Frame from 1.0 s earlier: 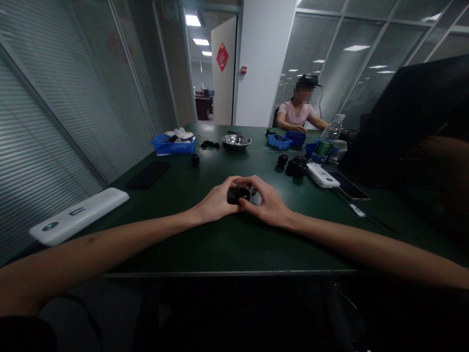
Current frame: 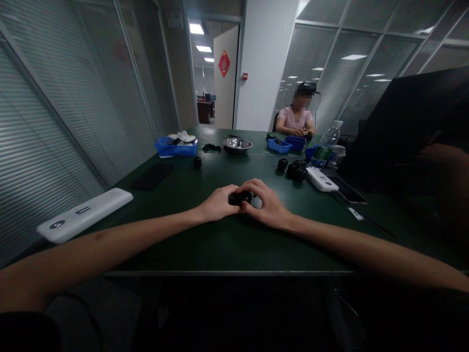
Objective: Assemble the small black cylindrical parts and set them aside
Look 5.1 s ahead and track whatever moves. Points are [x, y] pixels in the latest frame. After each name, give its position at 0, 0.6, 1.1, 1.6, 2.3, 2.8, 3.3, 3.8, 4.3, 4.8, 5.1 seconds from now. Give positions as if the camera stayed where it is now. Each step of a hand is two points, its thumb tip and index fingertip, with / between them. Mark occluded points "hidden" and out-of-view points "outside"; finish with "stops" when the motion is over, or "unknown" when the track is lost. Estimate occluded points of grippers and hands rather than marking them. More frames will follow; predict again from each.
right hand: [244, 203]/[239, 194] [243, 203]/[238, 195] [244, 205]/[238, 194] [245, 205]/[239, 194] [246, 204]/[241, 190] [244, 203]/[241, 188] [247, 204]/[238, 191] [241, 203]/[241, 193] [262, 229]/[244, 217] [280, 297]/[270, 278] [274, 295]/[268, 278]

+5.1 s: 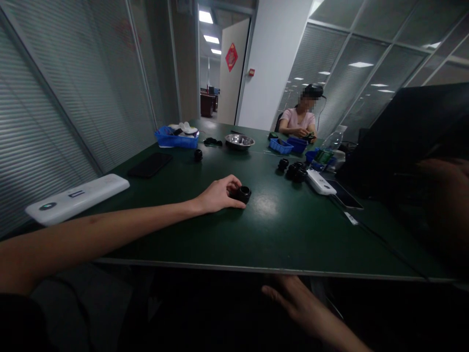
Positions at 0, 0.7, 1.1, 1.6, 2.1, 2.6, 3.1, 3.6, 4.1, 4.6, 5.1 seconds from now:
right hand: [266, 291]/[260, 274] [263, 290]/[258, 271] [263, 289]/[260, 267] [269, 294]/[264, 268] [269, 228]/[259, 215] [238, 198]/[237, 187] [241, 196]/[240, 186] [242, 197]/[238, 186] [244, 195]/[243, 194] [241, 197]/[241, 195] [241, 199]/[239, 196]

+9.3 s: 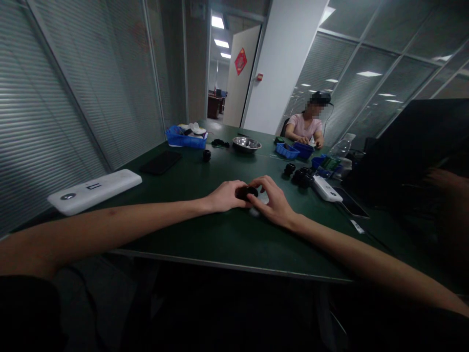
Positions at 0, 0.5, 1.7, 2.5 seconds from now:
left hand: [251, 206]/[251, 194] [251, 207]/[255, 188] stops
right hand: [250, 196]/[251, 189] [251, 197]/[248, 190] [252, 196]/[249, 182] [252, 197]/[250, 178]

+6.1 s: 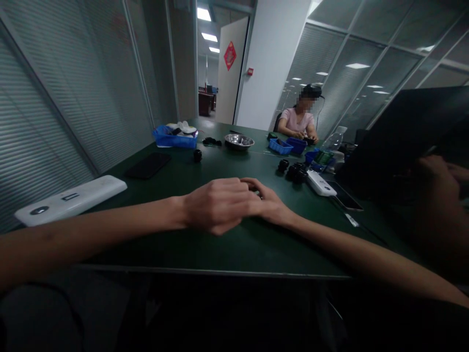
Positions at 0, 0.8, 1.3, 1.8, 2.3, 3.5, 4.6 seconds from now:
black cylindrical part: [256, 193] [238, 195] stops
right hand: [242, 205]/[241, 183] [244, 198]/[244, 179] [244, 198]/[242, 178] [245, 197]/[243, 178] [246, 198]/[242, 177] [244, 201]/[245, 175] [247, 193]/[249, 181]

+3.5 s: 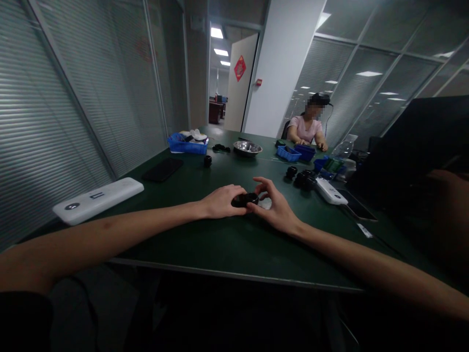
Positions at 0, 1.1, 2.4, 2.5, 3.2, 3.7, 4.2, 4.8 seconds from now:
black cylindrical part: [246, 199] [248, 199] [248, 198] [248, 198] [240, 196] [224, 166] [210, 157] [209, 157]
left hand: [250, 211]/[245, 203] [249, 211]/[245, 191] [248, 209]/[245, 191] [248, 209]/[244, 191] [248, 207]/[248, 179] [227, 172]/[228, 162] [215, 163]/[211, 153] [227, 171]/[234, 159]
right hand: [252, 206]/[254, 180] [255, 198]/[257, 187] [257, 197]/[252, 187] [258, 194]/[253, 184] [250, 203]/[242, 184] [252, 203]/[247, 178] [255, 200]/[247, 187] [305, 184]/[310, 181]

